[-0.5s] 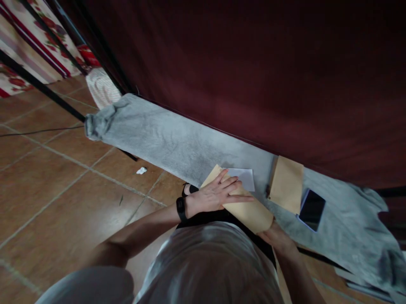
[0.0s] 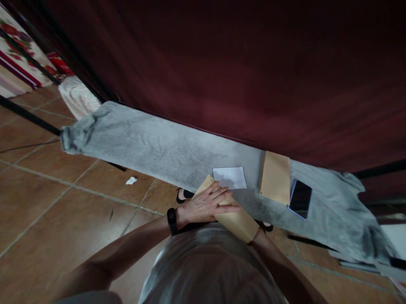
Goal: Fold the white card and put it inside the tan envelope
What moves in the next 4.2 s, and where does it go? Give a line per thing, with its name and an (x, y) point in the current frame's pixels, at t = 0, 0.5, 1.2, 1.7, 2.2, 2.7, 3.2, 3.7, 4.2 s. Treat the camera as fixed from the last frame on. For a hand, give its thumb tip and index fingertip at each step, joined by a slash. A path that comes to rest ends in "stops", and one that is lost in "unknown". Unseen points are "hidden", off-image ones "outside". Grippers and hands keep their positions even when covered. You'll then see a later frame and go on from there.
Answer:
tan envelope: (226, 209) (205, 190) (183, 180) (184, 179) (187, 178) (203, 177) (207, 177) (210, 175) (218, 165)
left hand: (221, 215)/(241, 209) (203, 198)/(217, 184) (185, 191)/(187, 170) (188, 189)/(191, 167) (191, 189)/(193, 167) (204, 190)/(209, 167) (208, 190)/(214, 168) (208, 185)/(216, 166) (221, 185)/(216, 179)
right hand: (214, 203)/(214, 195) (230, 193)/(226, 192) (238, 182)/(240, 178) (240, 181)/(236, 180) (240, 181)/(237, 185) (230, 180)/(225, 183) (229, 183)/(225, 181) (231, 183)/(229, 179) (231, 182)/(229, 177)

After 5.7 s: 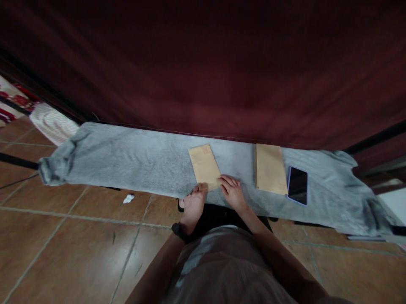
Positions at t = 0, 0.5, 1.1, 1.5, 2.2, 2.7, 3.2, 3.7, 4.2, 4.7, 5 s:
left hand: (202, 192)/(203, 188) (215, 163)/(213, 153) (217, 176)/(218, 165) (221, 194)/(222, 179) (220, 204)/(223, 188) (220, 207)/(225, 190) (218, 187)/(222, 183) (221, 164)/(221, 155) (214, 191)/(216, 179) (207, 187)/(211, 184) (206, 193)/(212, 186)
right hand: (222, 187)/(217, 181) (222, 187)/(217, 181) (223, 187)/(218, 182) (227, 185)/(221, 181) (219, 172)/(220, 171) (222, 173)/(222, 173) (221, 190)/(217, 182) (220, 193)/(215, 184) (219, 194)/(215, 187) (221, 187)/(217, 185) (211, 198)/(209, 188)

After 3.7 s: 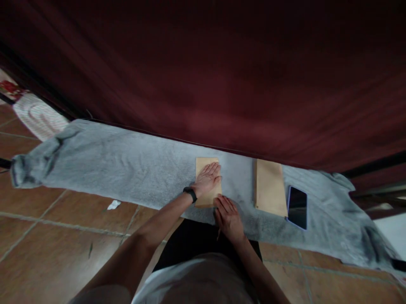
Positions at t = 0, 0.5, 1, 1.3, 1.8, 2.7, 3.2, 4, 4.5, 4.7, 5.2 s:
left hand: (220, 178)/(221, 167) (211, 208)/(213, 194) (204, 203)/(208, 200) (202, 209)/(209, 202) (201, 216)/(203, 202) (207, 205)/(211, 198) (217, 192)/(218, 182) (212, 193)/(216, 186) (203, 205)/(208, 199) (203, 202)/(208, 199) (201, 211)/(207, 202)
right hand: (218, 211)/(213, 200) (216, 212)/(212, 203) (218, 203)/(215, 201) (207, 216)/(206, 204) (218, 216)/(217, 203) (218, 213)/(215, 200) (218, 215)/(213, 207) (218, 205)/(214, 203) (219, 205)/(215, 203) (220, 205)/(215, 199) (212, 217)/(213, 203)

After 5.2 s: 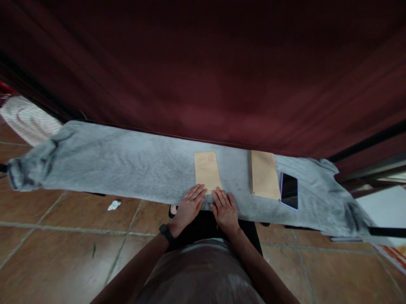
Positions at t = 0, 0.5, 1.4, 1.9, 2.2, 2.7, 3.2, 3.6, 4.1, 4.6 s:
left hand: (202, 200)/(207, 192) (203, 189)/(199, 178) (218, 198)/(221, 187) (217, 184)/(219, 174) (215, 169)/(213, 159) (224, 192)/(227, 182) (226, 215)/(228, 199) (220, 209)/(223, 199) (219, 180)/(217, 169) (220, 180)/(218, 169)
right hand: (212, 204)/(212, 193) (210, 199)/(210, 191) (222, 190)/(220, 196) (220, 204)/(220, 192) (220, 205)/(221, 192) (226, 201)/(224, 191) (224, 195)/(219, 187) (220, 189)/(217, 180) (221, 204)/(218, 192) (221, 206)/(218, 194)

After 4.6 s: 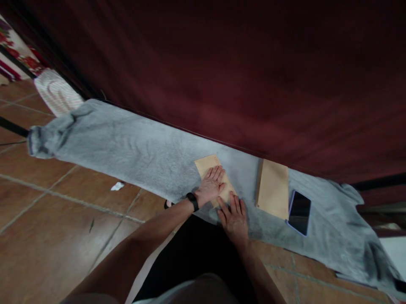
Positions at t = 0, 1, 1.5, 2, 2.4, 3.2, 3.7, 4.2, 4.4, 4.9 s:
tan envelope: (215, 180) (215, 180) (213, 177) (209, 171) (201, 162) (219, 178) stops
left hand: (225, 184)/(224, 172) (217, 207)/(221, 196) (214, 203)/(219, 199) (218, 198)/(220, 189) (207, 180)/(209, 176) (222, 204)/(224, 204) (213, 210)/(221, 196) (222, 189)/(228, 181) (228, 179)/(232, 169) (224, 181)/(227, 170)
right hand: (220, 212)/(219, 199) (224, 208)/(222, 198) (230, 197)/(231, 188) unknown

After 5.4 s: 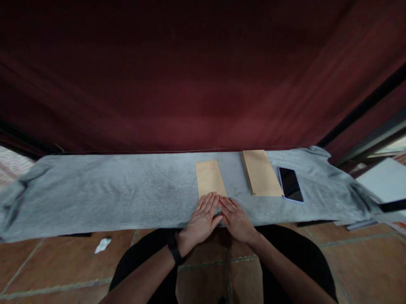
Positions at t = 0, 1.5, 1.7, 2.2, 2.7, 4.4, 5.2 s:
tan envelope: (211, 182) (209, 183) (209, 182) (209, 183) (209, 181) (212, 182) (227, 176)
left hand: (221, 215)/(220, 197) (225, 225)/(224, 202) (224, 226)/(222, 203) (220, 223)/(219, 202) (218, 210)/(218, 196) (205, 196)/(199, 191) (220, 194)/(219, 184)
right hand: (223, 214)/(215, 201) (221, 219)/(219, 200) (223, 221)/(221, 203) (223, 222)/(221, 204) (221, 219)/(219, 205) (215, 215)/(218, 202) (234, 198)/(236, 202)

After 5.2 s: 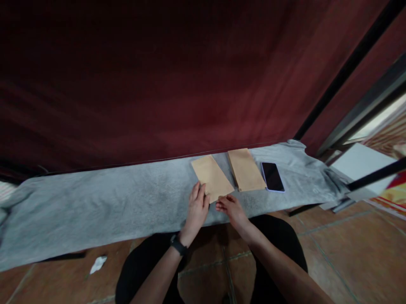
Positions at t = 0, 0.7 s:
left hand: (207, 195)/(206, 185) (214, 193)/(215, 184)
right hand: (219, 196)/(222, 200) (217, 211)/(215, 198)

